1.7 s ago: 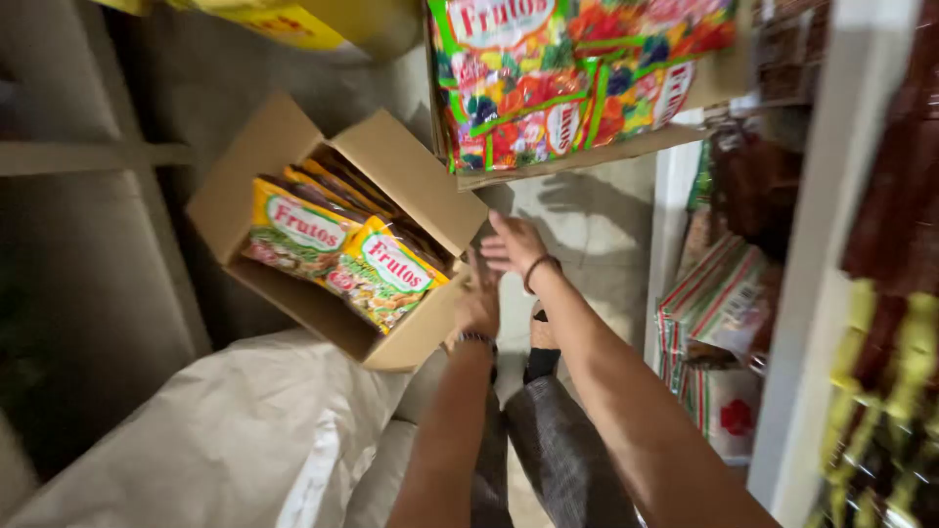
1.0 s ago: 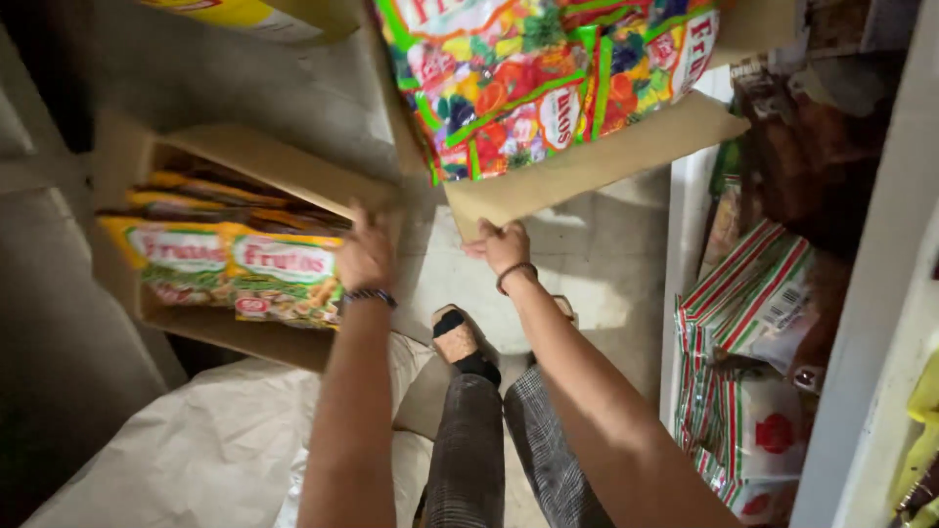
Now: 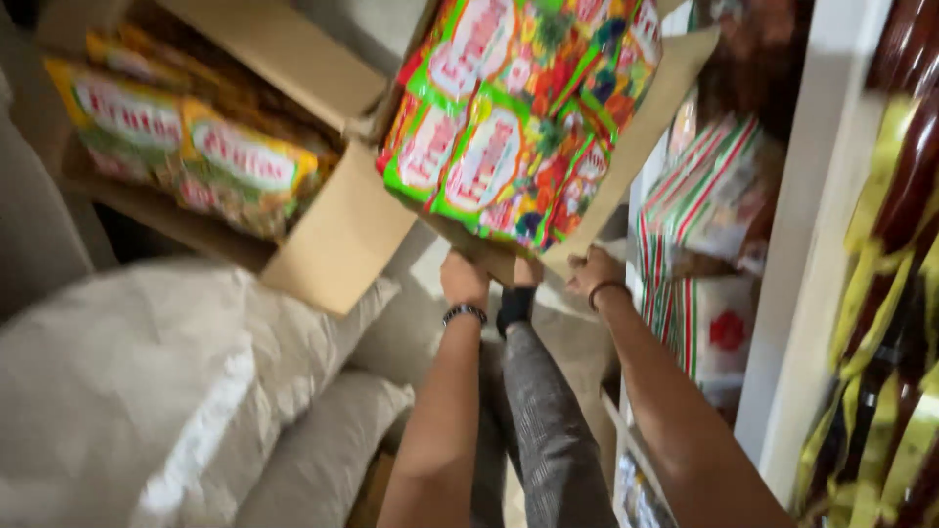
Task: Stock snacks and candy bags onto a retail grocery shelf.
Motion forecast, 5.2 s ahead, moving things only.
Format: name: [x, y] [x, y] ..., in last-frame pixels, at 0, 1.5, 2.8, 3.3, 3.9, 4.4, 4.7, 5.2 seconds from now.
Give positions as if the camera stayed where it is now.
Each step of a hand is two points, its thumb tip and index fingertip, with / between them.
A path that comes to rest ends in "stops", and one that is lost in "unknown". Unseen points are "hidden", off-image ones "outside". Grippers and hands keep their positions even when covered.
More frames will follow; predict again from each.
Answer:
cardboard box of green Frutos bags: [528, 117] [530, 203] [377, 166] [406, 167] [421, 183] [448, 219] stops
green Frutos candy bag: [506, 169] [506, 169] [506, 169] [506, 169] [506, 169] [506, 169] [375, 226] [402, 224]
left hand: [478, 264]/[468, 258] [469, 324]/[461, 342] [305, 347]/[312, 351] [317, 332]/[306, 323] [325, 325]/[317, 307] [362, 364]/[356, 337] [364, 262]/[350, 233] [407, 237]/[401, 190]
right hand: [570, 257]/[572, 261] [568, 329]/[580, 337] [434, 344]/[437, 353] [459, 344]/[460, 342] [463, 348]/[467, 347] [490, 354]/[500, 335] [535, 388]/[542, 369] [603, 434]/[607, 419]

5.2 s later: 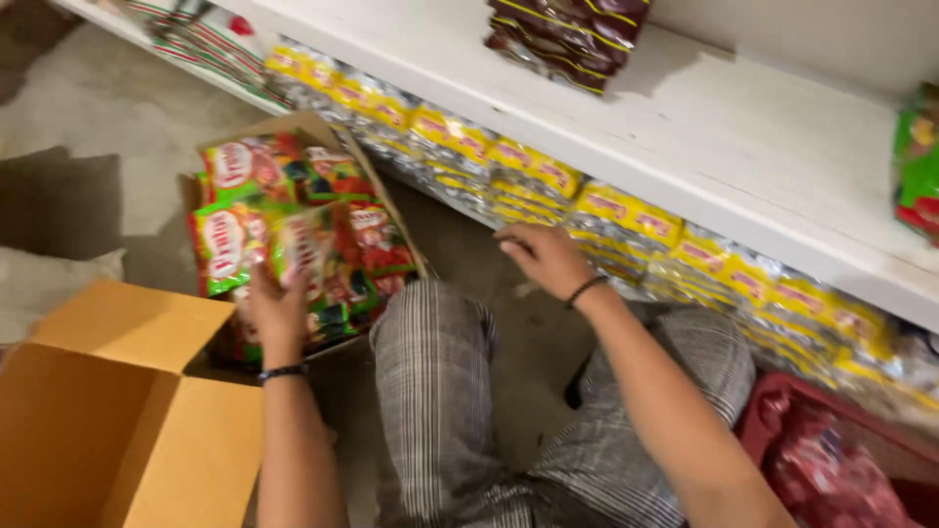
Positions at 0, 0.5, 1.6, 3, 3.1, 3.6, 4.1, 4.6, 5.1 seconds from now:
green Frutos candy bag: [315, 264] [520, 222] outside outside outside hidden hidden hidden hidden
green Frutos candy bag: [377, 239] [377, 239] [377, 239] [377, 239] [377, 239] [377, 239] [377, 239] [355, 295] [478, 295]
left hand: [304, 273]/[265, 255] [458, 222]/[457, 183] outside/[938, 79] outside outside [557, 319]/[551, 272] [317, 363]/[314, 345] [343, 336]/[323, 335] [427, 279]/[435, 270]
right hand: [502, 248]/[499, 237] [592, 216]/[585, 199] outside outside outside [703, 410]/[693, 385] unknown

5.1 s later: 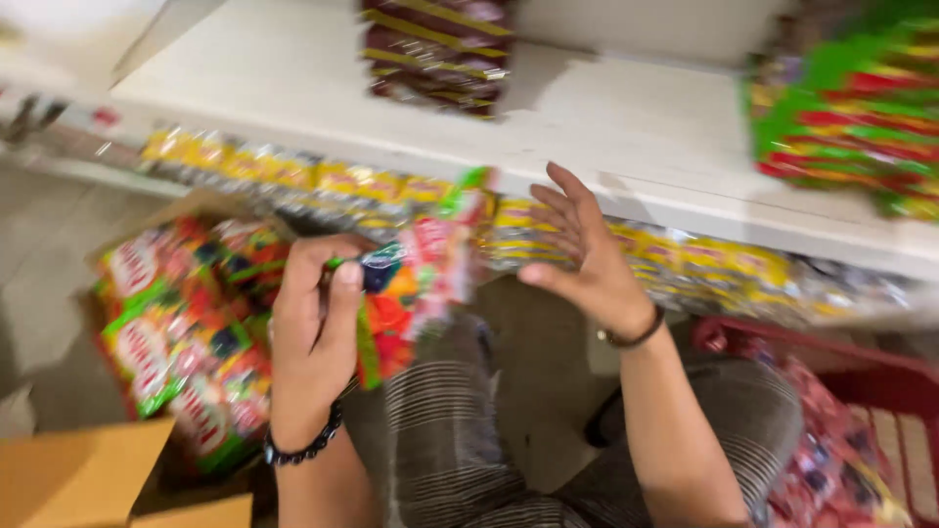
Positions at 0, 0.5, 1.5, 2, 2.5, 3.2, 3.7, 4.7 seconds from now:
green Frutos candy bag: [411, 279] [716, 241] outside outside outside hidden hidden hidden
green Frutos candy bag: hidden [305, 332] [305, 332] [305, 332] [305, 332] [305, 332] [296, 348] [609, 291]
left hand: [353, 261]/[358, 253] [682, 283]/[667, 230] outside outside [852, 99]/[801, 5] [310, 406]/[311, 395] [306, 375]/[314, 367] [575, 313]/[557, 260]
right hand: [522, 273]/[538, 190] [793, 262]/[804, 231] outside outside [898, 100]/outside [336, 375]/[326, 368] [352, 372]/[351, 369] [652, 293]/[655, 263]

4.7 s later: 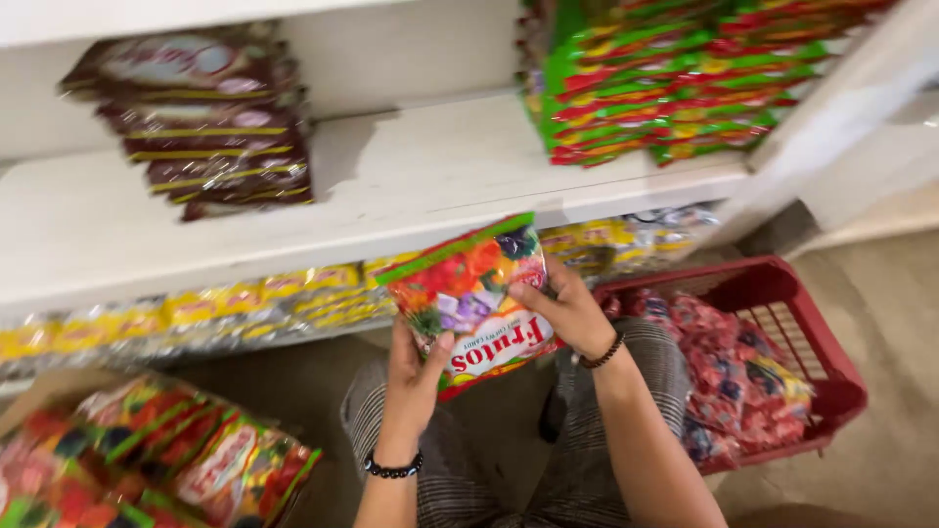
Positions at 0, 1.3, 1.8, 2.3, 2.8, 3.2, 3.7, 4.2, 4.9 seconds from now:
cardboard box of green Frutos bags: [147, 458] [147, 458] [147, 458] [147, 458] [147, 458] [147, 458] [147, 458] [138, 506] outside
green Frutos candy bag: [469, 305] hidden hidden [586, 69] [606, 37] hidden hidden hidden hidden

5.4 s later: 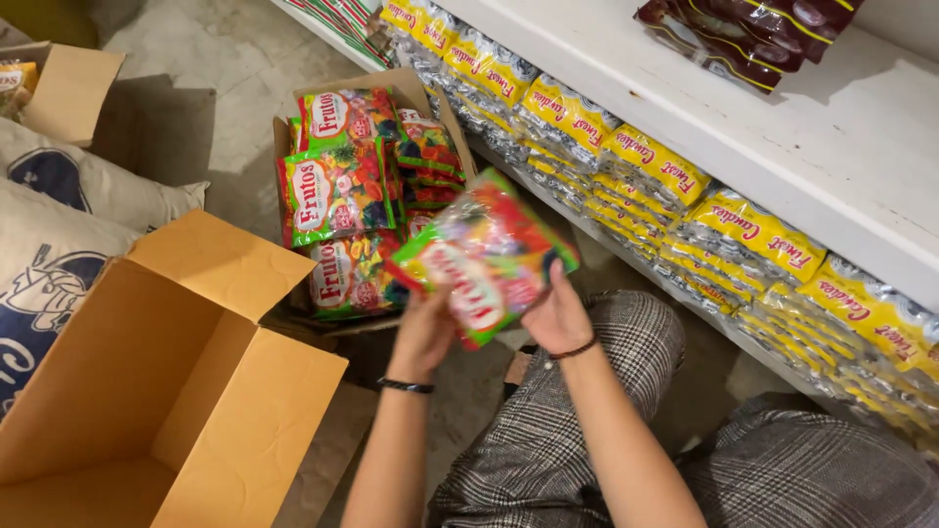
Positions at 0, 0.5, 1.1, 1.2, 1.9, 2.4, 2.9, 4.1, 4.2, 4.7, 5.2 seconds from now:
green Frutos candy bag: [481, 260] [548, 251] [552, 251] [553, 249] [559, 249] [709, 266] [928, 205] outside outside outside [937, 150]
green Frutos candy bag: [423, 224] [423, 224] [442, 237] [441, 239] [443, 221] [625, 243] outside outside outside outside outside
left hand: [439, 279]/[445, 264] [411, 260]/[391, 252] [435, 229]/[426, 206] [433, 214]/[428, 194] [431, 222]/[420, 216] [555, 237]/[601, 207] [886, 201]/[864, 134] [903, 177]/[904, 105] [904, 175]/[899, 104] [906, 113]/[878, 65] [846, 119]/[830, 72]
right hand: [543, 258]/[524, 243] [565, 259]/[576, 243] [572, 256]/[581, 244] [572, 254]/[580, 242] [612, 257]/[587, 238] [768, 275]/[736, 241] outside outside outside outside outside

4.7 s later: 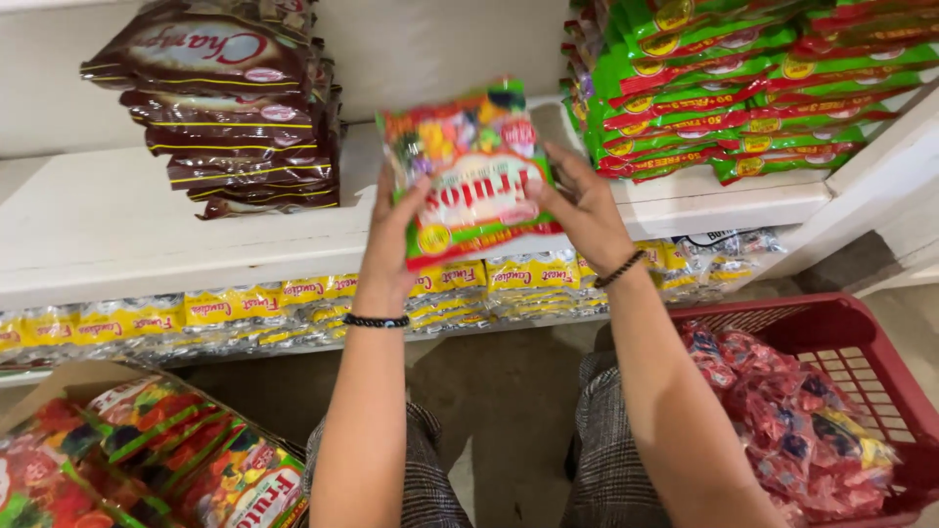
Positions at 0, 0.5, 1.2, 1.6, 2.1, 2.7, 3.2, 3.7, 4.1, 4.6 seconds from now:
green Frutos candy bag: [467, 172] [476, 186] [446, 190] [480, 94] [486, 157] [512, 154] [531, 124] [511, 128] hidden hidden
green Frutos candy bag: [469, 182] [476, 197] [496, 201] [496, 201] [496, 201] [526, 192] [537, 166] [526, 168] hidden hidden
left hand: [433, 188]/[408, 156] [426, 190]/[398, 165] [429, 215]/[424, 185] [441, 125]/[388, 53] [454, 189]/[425, 159] [499, 211]/[471, 145] [520, 188]/[495, 120] [437, 282]/[399, 231] outside outside
right hand: [532, 187]/[540, 148] [523, 192]/[541, 171] [504, 205]/[518, 181] [550, 121]/[549, 91] [533, 193]/[546, 150] [564, 206]/[574, 163] [578, 200]/[584, 165] [460, 226]/[451, 201] [246, 499]/[228, 492] outside/[280, 520]

